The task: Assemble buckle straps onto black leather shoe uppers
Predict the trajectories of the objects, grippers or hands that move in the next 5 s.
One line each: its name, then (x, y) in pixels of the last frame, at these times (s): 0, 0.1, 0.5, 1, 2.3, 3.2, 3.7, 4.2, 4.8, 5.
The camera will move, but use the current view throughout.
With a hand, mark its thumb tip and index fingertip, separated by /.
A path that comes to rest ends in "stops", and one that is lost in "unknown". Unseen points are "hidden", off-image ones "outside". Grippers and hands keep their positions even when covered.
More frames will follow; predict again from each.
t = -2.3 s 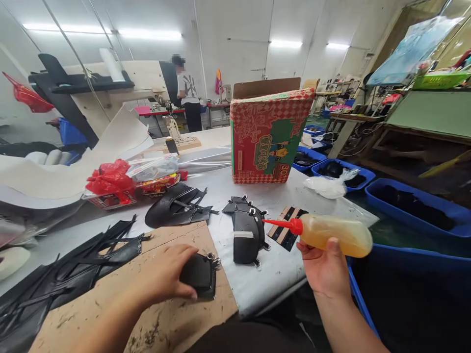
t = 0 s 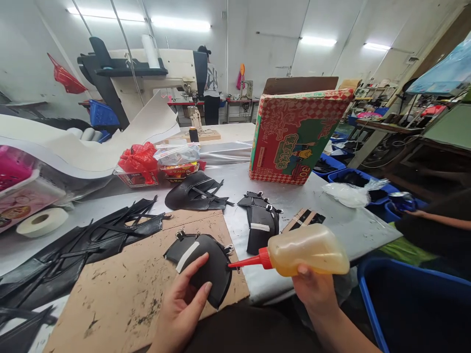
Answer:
glue squeeze bottle with red nozzle: (303, 252) (300, 256) (297, 267) (306, 270) (332, 234) (324, 238) (338, 258) (339, 258) (341, 257) (331, 248)
black leather shoe upper with buckle: (206, 267) (204, 266) (203, 264) (203, 265) (210, 272) (215, 275) (214, 267) (216, 264) (218, 274) (220, 279)
left hand: (209, 279)/(204, 258) (209, 277)/(203, 256) (210, 274)/(203, 250) (210, 275)/(204, 249) (219, 254)/(223, 241) (221, 256)/(221, 241) (218, 246)/(215, 229) (217, 242)/(216, 225) (221, 251)/(222, 234) (226, 258)/(225, 241)
right hand: (297, 265)/(288, 249) (295, 268)/(286, 252) (293, 282)/(280, 262) (296, 288)/(287, 267) (327, 245)/(326, 211) (319, 249)/(311, 224) (322, 270)/(331, 244) unknown

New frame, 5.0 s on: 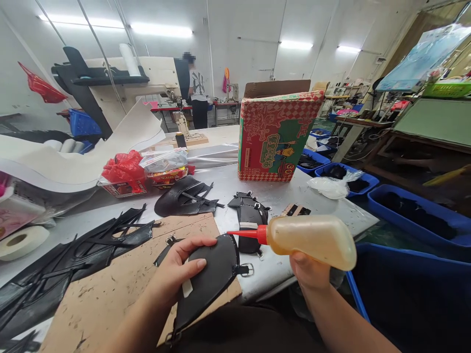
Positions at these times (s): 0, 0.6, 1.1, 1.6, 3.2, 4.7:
glue squeeze bottle with red nozzle: (308, 239) (353, 225) (353, 239) (331, 229) (378, 319) (366, 342)
black leather shoe upper with buckle: (205, 280) (206, 241) (122, 293) (111, 292) (311, 230) (311, 230)
black leather shoe upper with buckle: hidden hidden (189, 262) (189, 262) hidden (213, 338)
left hand: (212, 259)/(212, 244) (198, 223)/(198, 208) (108, 282)/(104, 264) (102, 281)/(98, 261) unknown
right hand: (292, 250)/(306, 223) (366, 221)/(339, 219) (359, 242)/(336, 231) (337, 230)/(316, 225) (377, 311)/(354, 302) outside/(357, 330)

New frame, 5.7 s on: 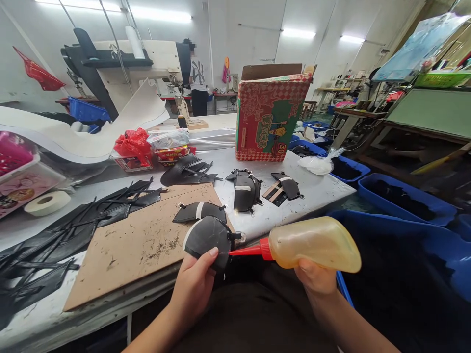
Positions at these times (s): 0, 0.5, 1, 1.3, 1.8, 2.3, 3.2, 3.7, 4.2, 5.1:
glue squeeze bottle with red nozzle: (311, 245) (305, 262) (319, 242) (330, 227) (313, 222) (317, 222) (318, 239) (333, 232) (348, 225) (412, 249)
black leather shoe upper with buckle: (209, 242) (209, 241) (206, 225) (213, 240) (217, 261) (217, 259) (215, 251) (213, 249) (217, 235) (286, 178)
left hand: (220, 244)/(218, 223) (221, 242)/(216, 222) (199, 222)/(211, 218) (212, 239)/(214, 216) (209, 262)/(229, 228) (208, 261)/(226, 228) (206, 250)/(221, 219) (203, 249)/(218, 217) (214, 230)/(221, 207) (288, 182)/(288, 173)
right hand: (300, 259)/(307, 239) (286, 269)/(283, 256) unknown

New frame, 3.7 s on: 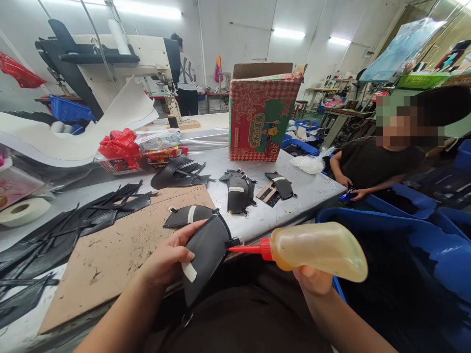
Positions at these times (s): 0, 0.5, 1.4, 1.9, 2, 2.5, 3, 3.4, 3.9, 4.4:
glue squeeze bottle with red nozzle: (327, 235) (341, 227) (402, 247) (336, 222) (321, 223) (302, 228) (344, 235) (336, 234) (332, 225) (330, 233)
black leather shoe upper with buckle: (205, 258) (210, 242) (280, 180) (278, 187) stops
black leather shoe upper with buckle: (189, 215) (189, 215) (189, 215) (201, 217) (201, 219) (187, 223) (222, 237) (227, 238) (229, 239) (228, 234)
left hand: (193, 259)/(209, 224) (205, 237)/(213, 212) (281, 183)/(281, 174) (201, 233)/(203, 207) (206, 235)/(203, 213) (201, 217)/(198, 213) (224, 241)/(221, 227) (227, 241)/(225, 225) (229, 242)/(225, 225) (228, 237)/(230, 234)

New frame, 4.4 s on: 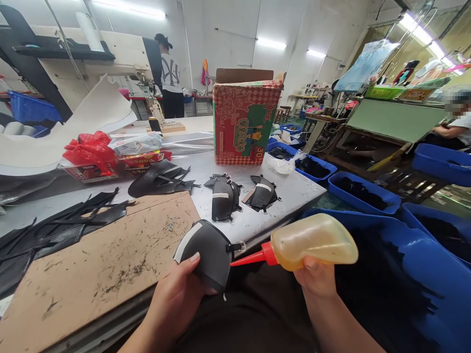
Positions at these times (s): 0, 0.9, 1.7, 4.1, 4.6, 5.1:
glue squeeze bottle with red nozzle: (311, 243) (326, 257) (308, 229) (299, 250) (350, 216) (346, 230)
black leather shoe upper with buckle: (205, 253) (203, 247) (203, 284) (204, 268) (188, 218) (251, 195)
left hand: (207, 253)/(211, 248) (189, 243)/(204, 236) (186, 293)/(217, 251) (185, 278)/(212, 236) (189, 208)/(187, 201) (252, 181)/(247, 182)
right hand: (304, 256)/(301, 234) (313, 268)/(312, 243) (299, 241)/(295, 220) (280, 248)/(284, 225) (350, 214)/(338, 208) (372, 232)/(333, 224)

